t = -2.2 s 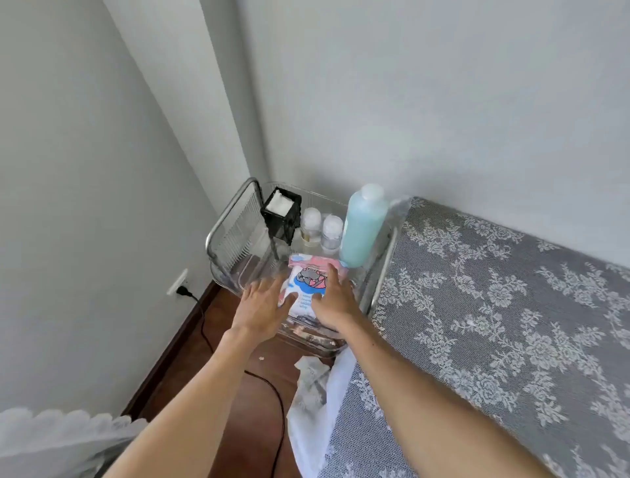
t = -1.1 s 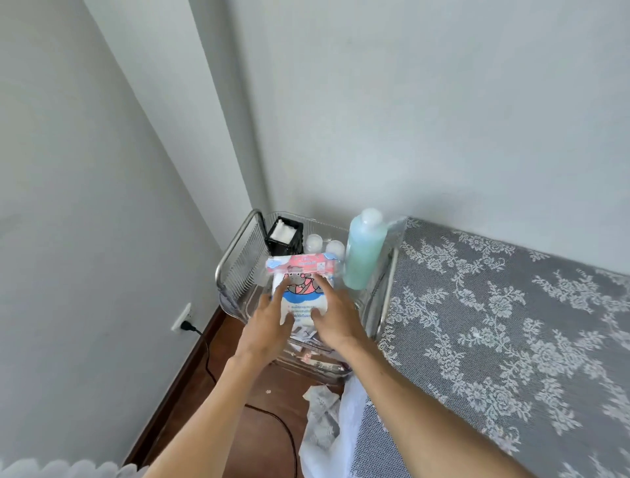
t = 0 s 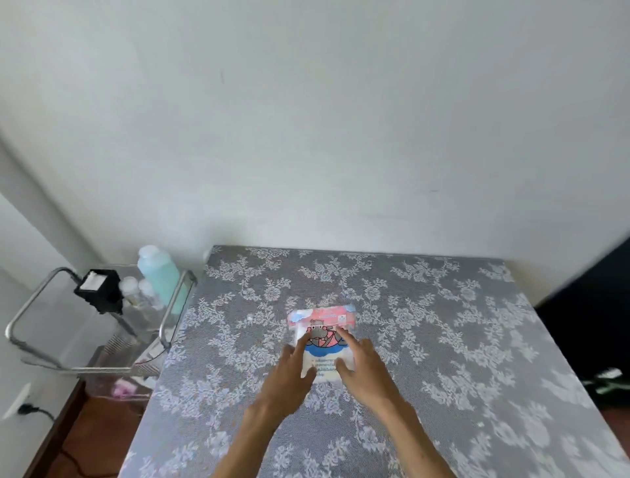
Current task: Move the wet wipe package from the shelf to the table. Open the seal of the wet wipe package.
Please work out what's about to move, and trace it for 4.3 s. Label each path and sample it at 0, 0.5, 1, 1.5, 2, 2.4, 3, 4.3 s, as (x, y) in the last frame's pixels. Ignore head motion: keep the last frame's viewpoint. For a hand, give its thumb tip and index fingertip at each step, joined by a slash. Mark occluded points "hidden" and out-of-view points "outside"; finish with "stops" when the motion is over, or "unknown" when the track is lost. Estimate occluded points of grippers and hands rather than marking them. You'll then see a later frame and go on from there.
pink, white and blue wet wipe package: (322, 343) (350, 379) (345, 379) (353, 363) (366, 392) (367, 401) (356, 406) (365, 424)
left hand: (315, 363)/(309, 327) (342, 402)/(334, 367) (314, 349)/(310, 361) (328, 345)/(330, 344) (340, 382)/(340, 388) (351, 403)/(347, 398) (347, 404)/(346, 397) (344, 399)/(345, 392)
right hand: (335, 355)/(335, 321) (364, 393)/(360, 358) (364, 348)/(366, 344) (378, 348)/(375, 337) (391, 399)/(390, 382) (389, 412)/(384, 385) (367, 407)/(362, 394) (367, 398)/(363, 388)

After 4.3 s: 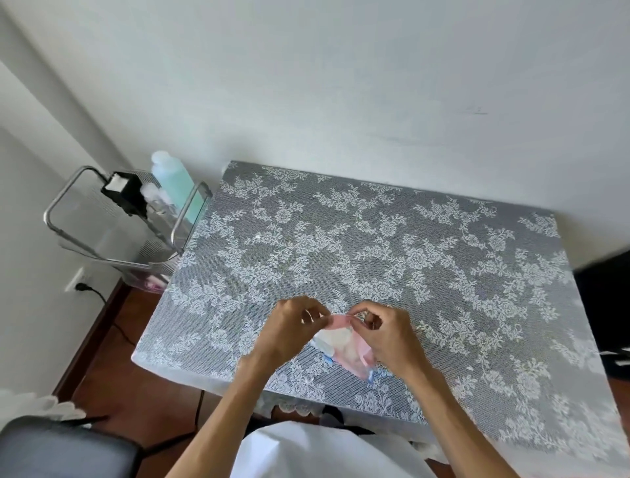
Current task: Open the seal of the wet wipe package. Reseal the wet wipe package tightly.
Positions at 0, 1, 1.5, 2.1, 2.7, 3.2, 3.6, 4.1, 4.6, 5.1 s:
pink, white and blue wet wipe package: (344, 345) (360, 345) (349, 348) (344, 347) (338, 347) (344, 343) (346, 339) (336, 340) stops
left hand: (327, 320)/(330, 315) (325, 334)/(329, 336) (323, 327)/(316, 329) (326, 320)/(326, 311) (329, 314)/(331, 309) (330, 316)/(333, 309) (335, 326)/(334, 322) (328, 326)/(329, 317) (326, 320)/(327, 309) (317, 323)/(313, 320)
right hand: (350, 323)/(349, 314) (345, 322)/(342, 314) (338, 327)/(348, 323) (337, 319)/(338, 312) (336, 317)/(340, 315) (345, 315)/(343, 301) (356, 310)/(359, 307) (345, 317)/(346, 311) (349, 321)/(346, 313) (349, 324)/(348, 314)

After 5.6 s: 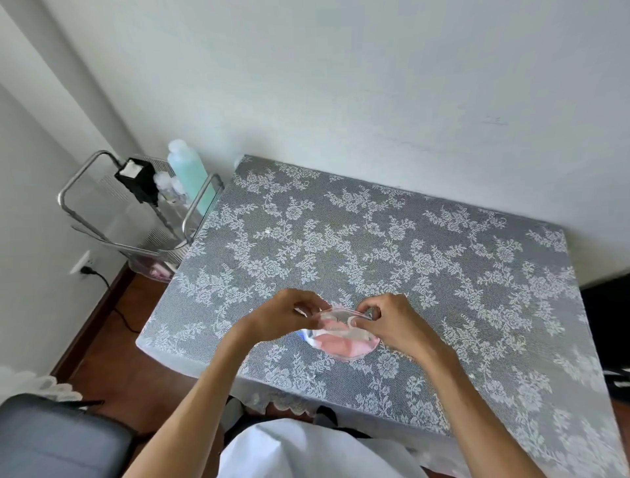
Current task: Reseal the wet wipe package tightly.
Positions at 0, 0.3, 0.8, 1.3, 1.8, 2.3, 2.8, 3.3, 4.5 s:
left hand: (320, 320)/(326, 308) (320, 314)/(329, 307) (316, 324)/(320, 321) (315, 318)/(316, 314) (319, 312)/(321, 306) (317, 319)/(316, 314) (321, 311)/(317, 311) (325, 300)/(320, 298) (322, 316)/(321, 320)
right hand: (357, 322)/(356, 315) (356, 326)/(355, 312) (351, 320)/(350, 304) (338, 320)/(339, 315) (336, 312)/(337, 307) (329, 311)/(330, 307) (331, 305)/(332, 299) (332, 295)/(335, 292) (356, 292)/(361, 289)

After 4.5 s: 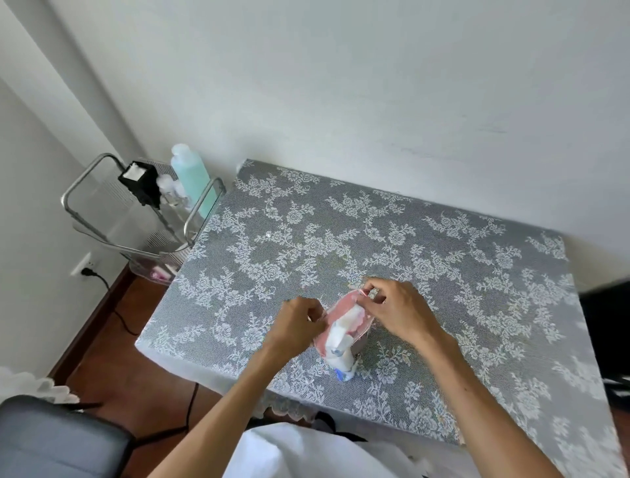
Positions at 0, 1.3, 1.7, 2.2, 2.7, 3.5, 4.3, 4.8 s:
pink, white and blue wet wipe package: (343, 334) (343, 333) (339, 340) (335, 337) (336, 338) (340, 333) (341, 306) (357, 318)
left hand: (321, 320)/(320, 324) (311, 320)/(315, 315) (299, 310)/(310, 313) (315, 320)/(310, 308) (308, 317)/(310, 312) (318, 314)/(318, 306) (332, 288)/(330, 287) (321, 298)/(324, 289)
right hand: (356, 296)/(361, 293) (374, 318)/(373, 314) (380, 329)/(380, 325) (377, 338)/(372, 317) (384, 328)/(378, 315) (372, 319)/(370, 310) (374, 299)/(378, 285) (378, 299)/(379, 290)

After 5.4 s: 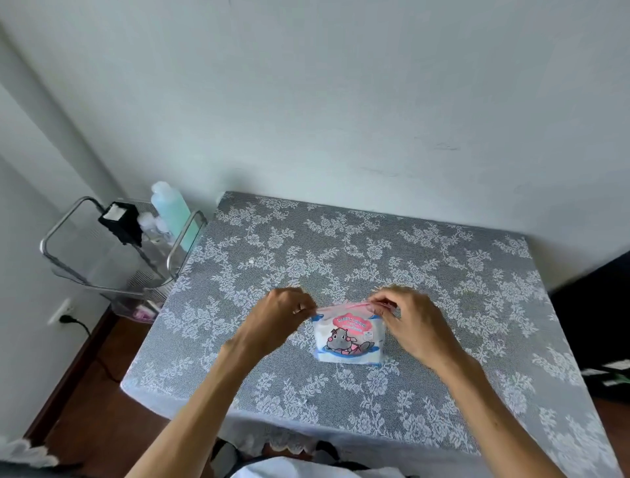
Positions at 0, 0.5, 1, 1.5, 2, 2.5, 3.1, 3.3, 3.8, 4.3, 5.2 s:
pink, white and blue wet wipe package: (348, 334) (309, 330) (318, 331) (321, 323) (333, 335) (348, 312) (346, 318) (342, 314) (348, 308) (351, 311) (346, 320)
left hand: (314, 310)/(316, 306) (294, 297)/(298, 297) (302, 294)/(306, 292) (301, 308)/(306, 308) (296, 308)/(304, 301) (310, 299)/(309, 295) (306, 288)/(307, 287) (309, 285)/(311, 283) (302, 281)/(303, 279) (303, 285)/(304, 285) (301, 295)/(299, 296)
right hand: (374, 311)/(373, 302) (385, 314)/(381, 306) (368, 318)/(361, 310) (379, 321)/(378, 296) (381, 320)/(367, 305) (402, 308)/(400, 295) (398, 315)/(400, 299) (395, 311)/(396, 298) (401, 302)/(401, 290) (401, 291)/(398, 293) (406, 311)/(400, 309)

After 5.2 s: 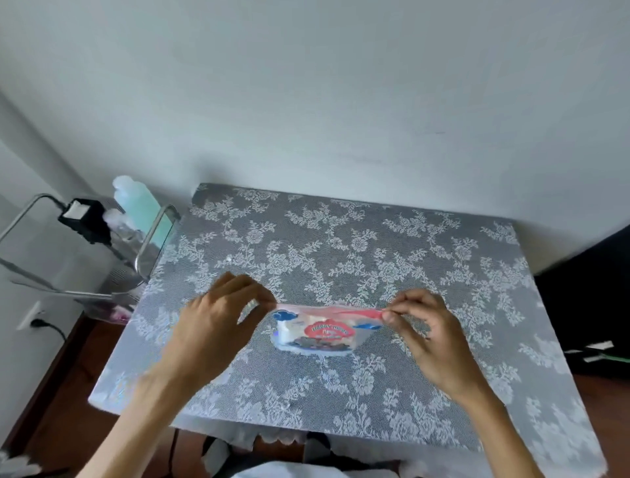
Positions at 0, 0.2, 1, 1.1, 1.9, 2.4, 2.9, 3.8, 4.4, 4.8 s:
pink, white and blue wet wipe package: (324, 330) (325, 332) (321, 345) (321, 346) (324, 348) (323, 350) (316, 350) stops
left hand: (273, 306)/(271, 306) (275, 312)/(275, 309) (297, 333)/(299, 327) (297, 333)/(299, 328) (292, 332)/(295, 324) (287, 330)/(290, 324) (284, 329)/(283, 325) (280, 329)/(282, 325) (289, 324)/(290, 321) (288, 326)/(286, 320)
right hand: (389, 318)/(383, 314) (384, 324)/(380, 315) (348, 342)/(352, 313) (342, 340)/(344, 318) (367, 329)/(360, 322) (375, 329)/(369, 320) (318, 333)/(317, 307) (311, 324)/(311, 317) (311, 324)/(309, 318) (318, 323)/(317, 315)

